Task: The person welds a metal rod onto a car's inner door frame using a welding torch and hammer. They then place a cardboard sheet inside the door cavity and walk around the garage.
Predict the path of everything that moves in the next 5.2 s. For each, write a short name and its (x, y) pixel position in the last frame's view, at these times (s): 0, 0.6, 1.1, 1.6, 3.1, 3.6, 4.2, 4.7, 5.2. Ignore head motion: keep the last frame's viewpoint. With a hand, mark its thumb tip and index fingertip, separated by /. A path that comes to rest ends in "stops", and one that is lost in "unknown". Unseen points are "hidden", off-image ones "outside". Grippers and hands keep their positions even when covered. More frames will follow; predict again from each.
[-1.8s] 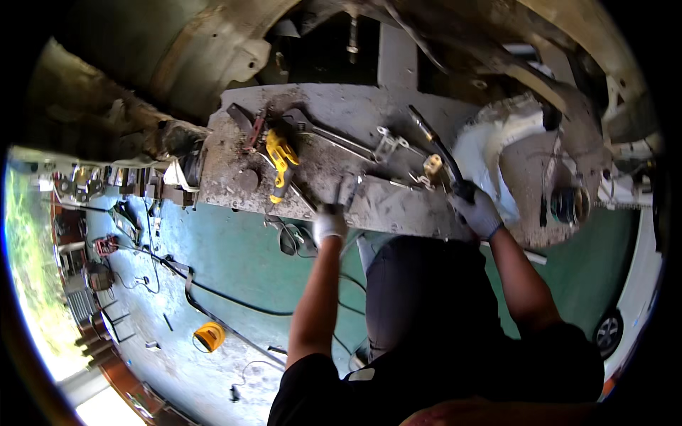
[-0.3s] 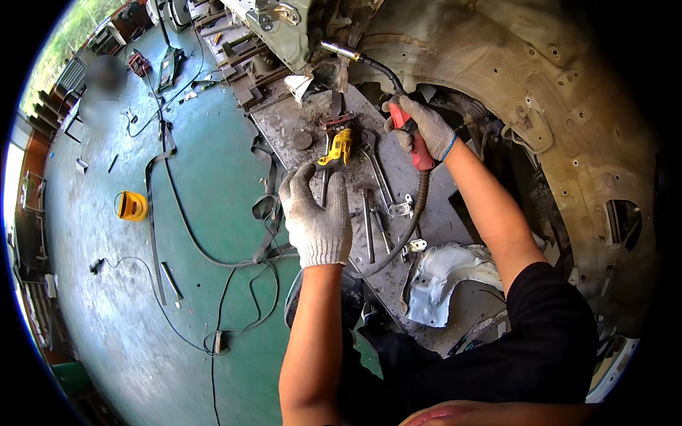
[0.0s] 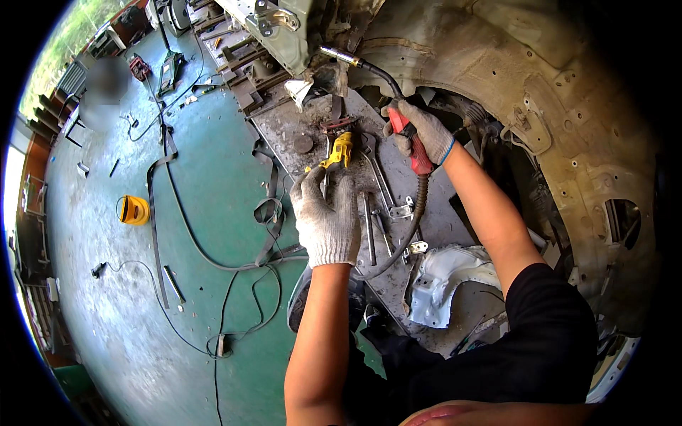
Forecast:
red-handled welding torch: (401, 121) (397, 122) (388, 131) (395, 153) (390, 129) (387, 131) (387, 132) (392, 139) (383, 135)
left hand: (346, 182)/(320, 170) (352, 179)/(325, 170) (383, 70)/(310, 2) (405, 69)/outside (435, 223)/(397, 191) (406, 165)/(354, 111) (434, 199)/(384, 155) (445, 235)/(411, 202) (441, 230)/(407, 199)
right hand: (404, 103)/(386, 115) (400, 104)/(385, 116) (386, 109)/(380, 117) (387, 113)/(379, 118) (394, 111)/(379, 120) (387, 115)/(378, 126) (391, 112)/(380, 120) (397, 120)/(381, 130) (388, 116)/(376, 129)

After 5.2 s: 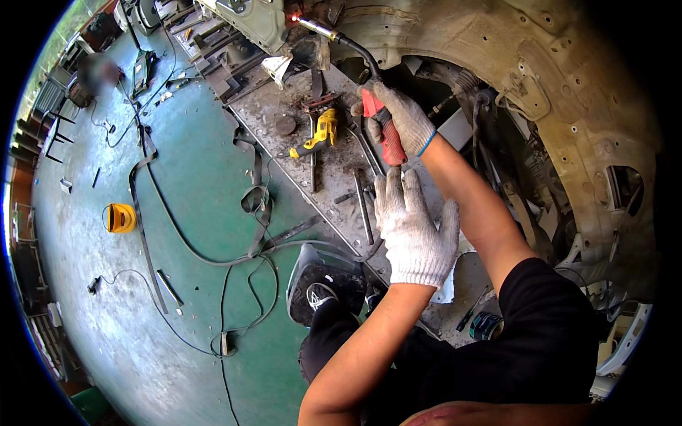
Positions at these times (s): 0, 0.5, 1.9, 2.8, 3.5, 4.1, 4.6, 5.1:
red-handled welding torch: (373, 105) (371, 103) hidden (434, 231) (439, 260) (433, 259) (429, 259) (436, 259)
metal hammer: (362, 202) (362, 202) (362, 202) (362, 202) (354, 200) (282, 112) (270, 70) (283, 77)
left hand: (446, 203)/(407, 171) (445, 198)/(406, 166) (419, 73)/outside (451, 267)/(431, 262) (367, 228)/(356, 229) (277, 146)/(269, 152) (254, 92)/(237, 98) (260, 95)/(242, 97)
right hand: (377, 85)/(364, 100) (376, 83)/(361, 99) (362, 76)/(356, 90) (435, 222)/(423, 225) (437, 262)/(433, 256) (433, 257)/(431, 252) (426, 261)/(426, 254) (429, 262)/(429, 257)

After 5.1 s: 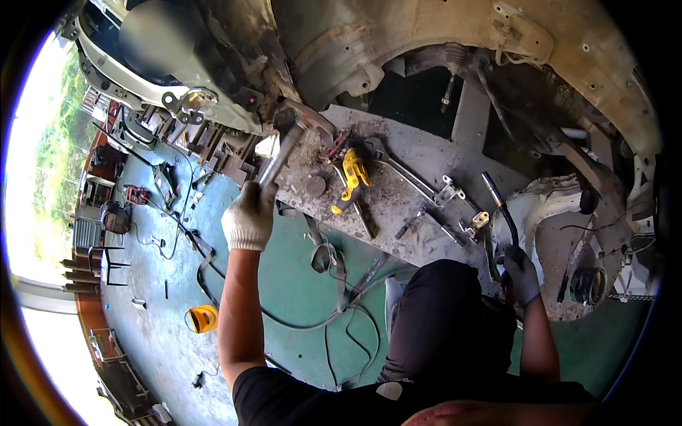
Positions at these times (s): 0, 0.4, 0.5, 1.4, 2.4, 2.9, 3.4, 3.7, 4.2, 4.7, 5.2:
red-handled welding torch: (513, 251) (506, 250) (507, 250) (506, 253) (419, 163) (385, 125) (373, 135) (365, 150) (391, 175) (415, 201) (395, 178)
metal hammer: (280, 158) (262, 147) (269, 155) (252, 146) (417, 234) (413, 254) stops
left hand: (268, 187)/(254, 194) (256, 178)/(244, 189) (254, 181)/(241, 189) (250, 176)/(242, 184) (416, 252)/(403, 243) (370, 330)/(363, 326) (360, 352)/(341, 347) (357, 241)/(216, 222) (434, 89)/(169, 13) (395, 113)/(145, 68) (396, 186)/(212, 201)
right hand: (507, 260)/(505, 252) (501, 258)/(500, 252) (501, 258)/(500, 253) (501, 260)/(501, 253) (416, 141)/(403, 158) (372, 103)/(365, 125) (362, 114)/(356, 135) (355, 131)/(351, 146) (339, 139)/(337, 156) (336, 140)/(335, 158) (344, 135)/(342, 157)

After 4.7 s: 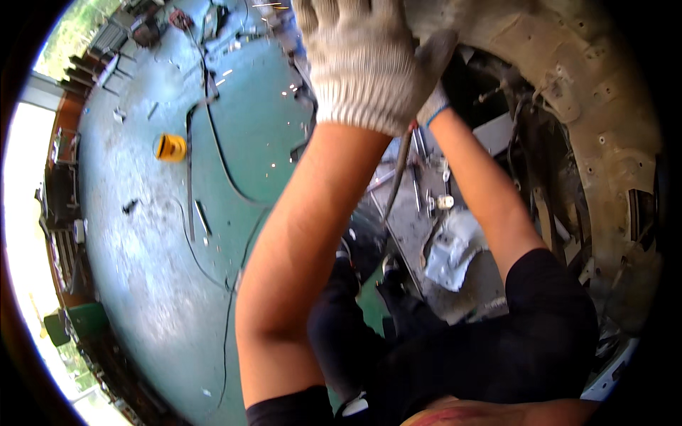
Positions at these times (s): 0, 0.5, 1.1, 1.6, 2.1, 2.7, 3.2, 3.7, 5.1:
red-handled welding torch: (412, 126) (410, 103) (407, 78) (412, 75) (412, 74) hidden hidden (422, 94) (452, 240)
metal hammer: (382, 181) (382, 181) (382, 181) (382, 181) (382, 181) (382, 181) (382, 181) (382, 181) (394, 173)
left hand: (439, 31)/outside (418, 63)/outside (457, 194)/(428, 157) (456, 181)/(429, 149) (455, 177)/(426, 140) (419, 69)/outside (435, 65)/outside (410, 130)/(384, 127) (374, 195)/(365, 194)
right hand: (392, 50)/(381, 62) (399, 52)/(387, 65) (413, 61)/(397, 68) (419, 58)/(401, 65) (419, 58)/(402, 65) (409, 55)/(396, 64) (412, 50)/(397, 58) (427, 75)/(411, 81) (445, 237)/(444, 232)

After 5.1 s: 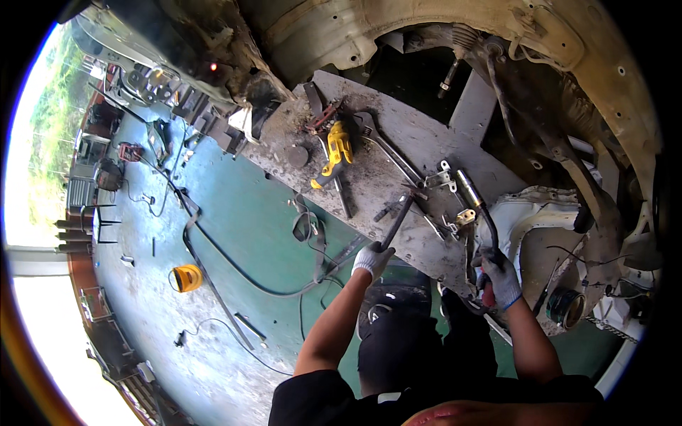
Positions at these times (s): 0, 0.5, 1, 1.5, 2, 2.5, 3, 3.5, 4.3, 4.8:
red-handled welding torch: (491, 259) (493, 265) (495, 278) (496, 285) (495, 283) (491, 278) (487, 277) (485, 280) (489, 249) (477, 232)
metal hammer: (397, 222) (264, 150) (223, 114) (234, 104) (239, 123) (238, 123) (255, 138) (248, 142) (284, 230) (284, 384)
left hand: (390, 252)/(380, 253) (277, 184)/(270, 188) (225, 137)/(215, 147) (231, 130)/(221, 140) (236, 134)/(228, 145) (233, 141)/(220, 141) (248, 159)/(234, 161) (241, 158)/(228, 160) (280, 250)/(272, 255) (291, 396)/(292, 407)
right hand: (483, 261)/(480, 253) (485, 265)/(484, 253) (487, 273)/(490, 260) (487, 276)/(491, 262) (486, 274)/(490, 262) (483, 272)/(487, 259) (481, 272)/(485, 259) (480, 275)/(483, 262) (473, 232)/(474, 233) (459, 234)/(469, 225)

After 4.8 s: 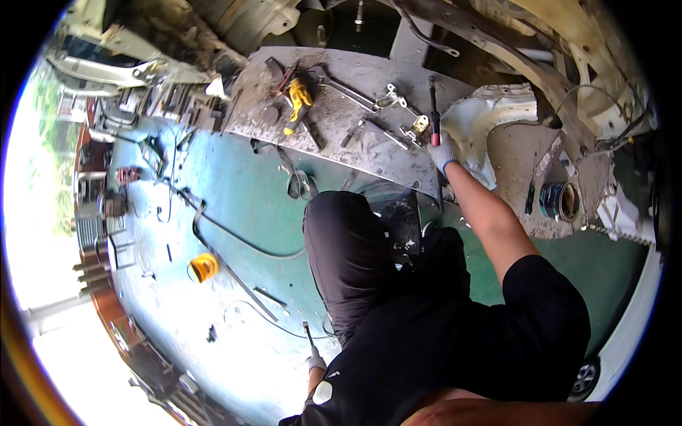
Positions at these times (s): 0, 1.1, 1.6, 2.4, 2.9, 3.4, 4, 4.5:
red-handled welding torch: (436, 132) (430, 173) (430, 173) (430, 173) hidden hidden hidden hidden
metal hammer: (310, 338) (252, 267) (268, 247) (267, 195) (208, 107) (198, 97) stops
left hand: (315, 344)/(320, 359) (251, 276)/(257, 287) (262, 269)/(264, 263) (176, 51)/(175, 38) (191, 47)/(194, 34) (192, 48)/(195, 35) unknown
right hand: (427, 144)/(436, 135) (422, 208)/(434, 206) (260, 258)/(264, 260) (253, 202)/(256, 202) (191, 112)/(193, 112) (187, 96)/(185, 102) (189, 94)/(186, 101) (185, 98)/(182, 105)

